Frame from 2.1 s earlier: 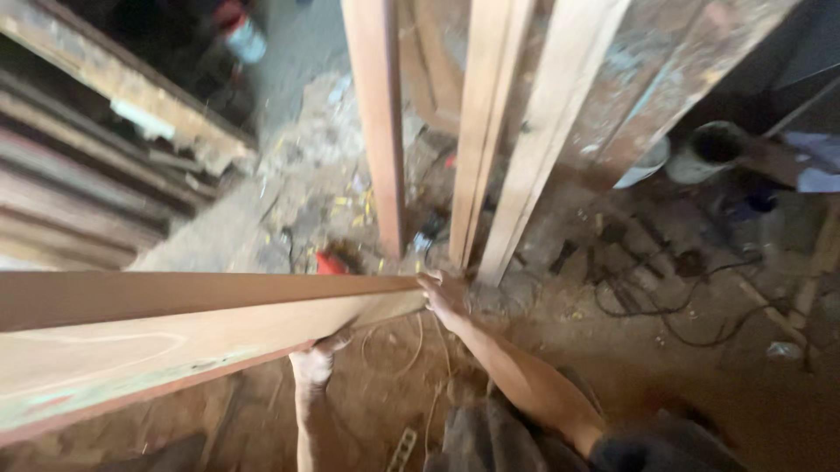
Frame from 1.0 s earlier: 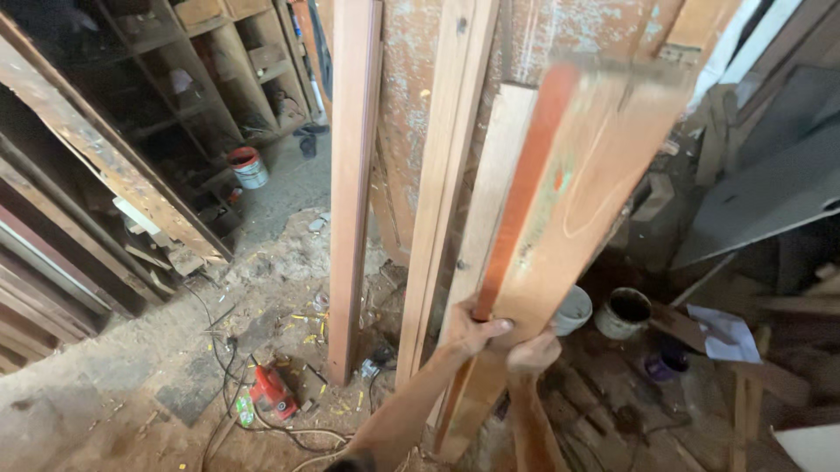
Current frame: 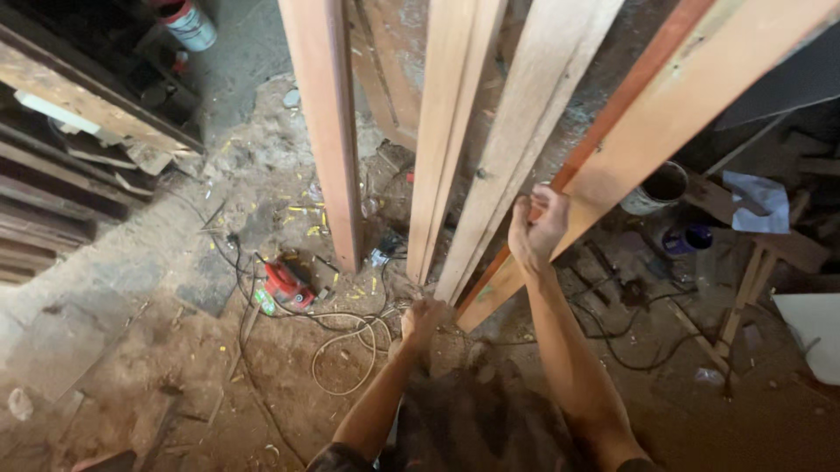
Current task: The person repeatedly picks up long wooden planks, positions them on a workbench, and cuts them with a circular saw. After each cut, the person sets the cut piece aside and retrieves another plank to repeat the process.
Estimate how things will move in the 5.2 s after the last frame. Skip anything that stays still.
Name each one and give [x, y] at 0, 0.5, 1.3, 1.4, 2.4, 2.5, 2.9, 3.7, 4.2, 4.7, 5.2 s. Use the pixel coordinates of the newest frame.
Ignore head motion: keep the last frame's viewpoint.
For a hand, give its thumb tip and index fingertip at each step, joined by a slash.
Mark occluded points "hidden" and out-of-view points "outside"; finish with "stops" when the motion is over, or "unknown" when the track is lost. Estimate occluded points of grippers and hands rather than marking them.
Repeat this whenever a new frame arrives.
pale rebated wooden plank with dark knot: [505, 157] [505, 157] [496, 169] [493, 191] outside outside outside outside outside stops
left hand: [442, 304]/[437, 308] [401, 323]/[398, 327] [427, 285]/[423, 277] [439, 266]/[431, 253] outside outside outside outside outside outside/[487, 458] [505, 384]/[501, 368]
right hand: [529, 199]/[543, 191] [505, 136]/[571, 132] [473, 206]/[514, 187] [465, 234]/[497, 220] [304, 424]/[293, 416] outside/[256, 464] outside outside outside outside outside

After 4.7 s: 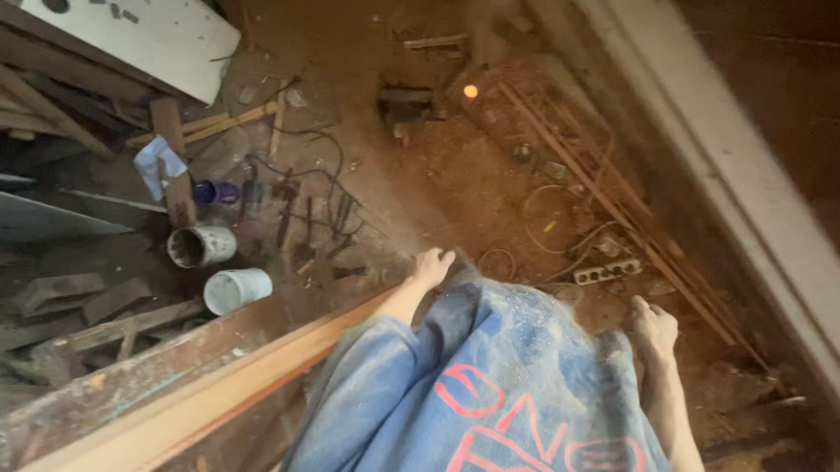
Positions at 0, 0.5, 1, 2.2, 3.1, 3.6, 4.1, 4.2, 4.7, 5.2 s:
red and grey circular saw: [407, 108] [407, 108] [407, 108] [452, 119] [684, 193] [702, 132] [721, 152] [687, 167] [690, 167] [534, 161]
left hand: [457, 250]/[443, 245] [380, 277]/[375, 284] [358, 183]/[353, 189] [323, 180]/[319, 183] [580, 180]/[583, 180] [703, 116]/[687, 99] [700, 135]/[685, 136] [701, 138]/[687, 141] [705, 140]/[685, 139] [544, 134]/[553, 144]
right hand: [634, 295]/[629, 306] [534, 214]/[547, 222] [425, 114]/[436, 116] [428, 126]/[440, 120] [626, 199]/[668, 174] [674, 126]/[710, 88] [777, 197]/[787, 159] [802, 208]/[808, 188] [796, 206]/[771, 224] [584, 183]/[562, 129]

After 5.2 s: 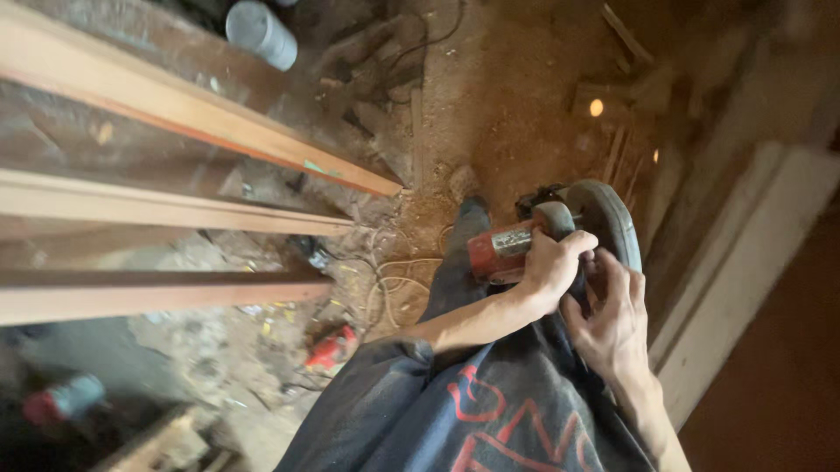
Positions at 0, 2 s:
red and grey circular saw: [562, 239] [467, 37]
left hand: [590, 236]/[587, 247] [470, 144]/[474, 149]
right hand: [570, 298]/[604, 251] [468, 8]/outside

